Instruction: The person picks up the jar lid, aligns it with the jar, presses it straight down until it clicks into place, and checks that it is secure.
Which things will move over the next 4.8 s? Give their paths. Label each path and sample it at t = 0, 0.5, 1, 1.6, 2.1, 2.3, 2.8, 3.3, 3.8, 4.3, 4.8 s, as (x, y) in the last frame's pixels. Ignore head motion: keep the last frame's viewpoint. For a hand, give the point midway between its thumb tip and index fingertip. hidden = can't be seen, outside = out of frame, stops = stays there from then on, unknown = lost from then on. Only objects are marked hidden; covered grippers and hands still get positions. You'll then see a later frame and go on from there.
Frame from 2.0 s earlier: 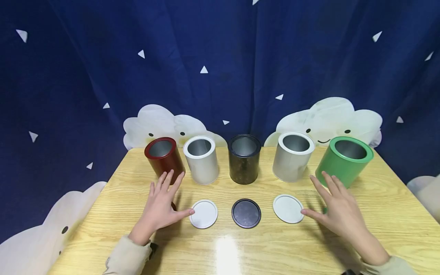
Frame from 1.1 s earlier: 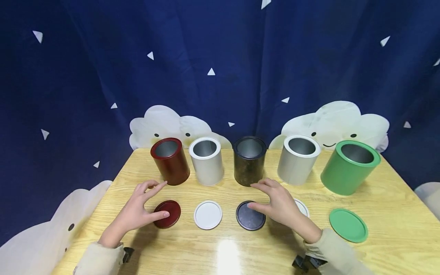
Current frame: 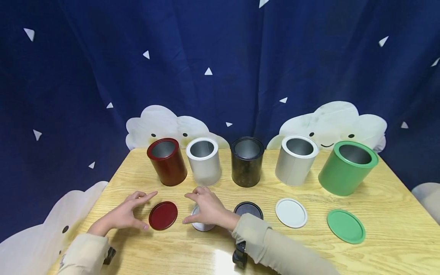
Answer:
dark red round lid: (163, 215) (163, 215) (163, 215) (164, 213) (162, 207) (162, 205) (160, 200) (154, 195) (154, 178) (158, 159) (160, 146)
left hand: (157, 209) (159, 215) (158, 218) (161, 214) (159, 209) (158, 207) (156, 202) (151, 197) (148, 181) (152, 162) (154, 148)
right hand: (187, 209) (176, 216) (176, 218) (173, 215) (172, 207) (172, 205) (170, 200) (166, 195) (165, 178) (170, 158) (170, 146)

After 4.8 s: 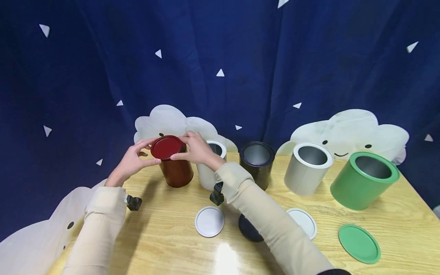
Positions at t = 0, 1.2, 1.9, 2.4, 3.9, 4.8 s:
left hand: (161, 149) (166, 149) (165, 150) (164, 146) (184, 185) (199, 207)
right hand: (177, 147) (179, 150) (179, 148) (178, 149) (210, 184) (223, 203)

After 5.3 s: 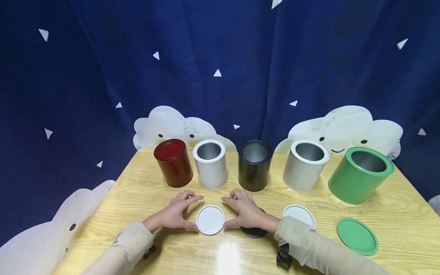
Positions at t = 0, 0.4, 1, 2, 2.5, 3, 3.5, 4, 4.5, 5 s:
small white round lid: (210, 220) (210, 220) (210, 220) (193, 228) (200, 223) (202, 217) (203, 211) (204, 204) (205, 194) (206, 183)
left hand: (202, 212) (204, 217) (205, 218) (190, 226) (195, 223) (198, 217) (198, 210) (199, 204) (198, 195) (197, 184)
right hand: (225, 212) (223, 217) (220, 219) (206, 226) (208, 224) (211, 217) (212, 212) (214, 205) (215, 195) (216, 184)

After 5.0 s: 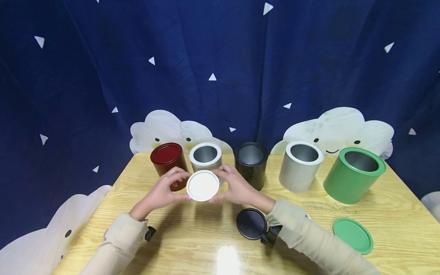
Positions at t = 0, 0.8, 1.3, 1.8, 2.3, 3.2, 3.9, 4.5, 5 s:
small white round lid: (203, 186) (202, 170) (202, 160) (203, 152) (204, 149) (205, 153) stops
left hand: (194, 187) (195, 173) (196, 163) (197, 155) (198, 152) (200, 154) (202, 152) (204, 157) (209, 166)
right hand: (212, 186) (212, 171) (211, 162) (212, 154) (213, 150) (213, 152) (214, 152) (222, 154) (232, 160)

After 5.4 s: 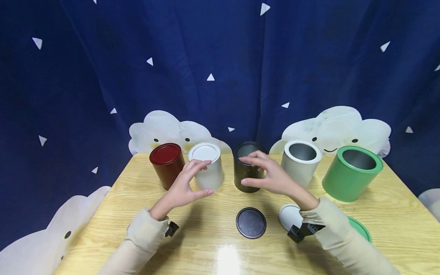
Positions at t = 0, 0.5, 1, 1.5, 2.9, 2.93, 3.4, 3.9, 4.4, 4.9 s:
black round lid: (251, 223) (251, 223) (251, 223) (251, 223) (251, 222) (251, 222) (253, 220) (253, 215) (254, 209) (254, 199)
left hand: (214, 176) (226, 191) (237, 205) (238, 211) (245, 219) (245, 218) (246, 216) (246, 212) (246, 206) (244, 198)
right hand: (243, 170) (258, 184) (269, 198) (268, 216) (259, 221) (259, 221) (260, 219) (261, 215) (264, 208) (264, 200)

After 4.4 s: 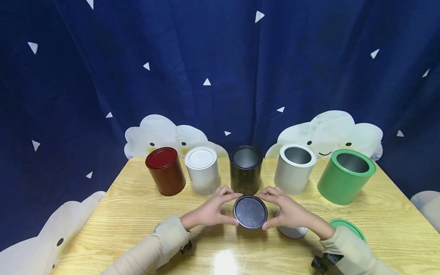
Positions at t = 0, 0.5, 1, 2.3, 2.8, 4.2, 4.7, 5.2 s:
black round lid: (250, 212) (250, 203) (249, 192) (246, 160) stops
left hand: (243, 209) (240, 201) (239, 192) (237, 160) (237, 155) (240, 156) (240, 155) (249, 168)
right hand: (260, 212) (260, 203) (260, 193) (256, 160) (255, 155) (256, 156) (260, 156) (275, 166)

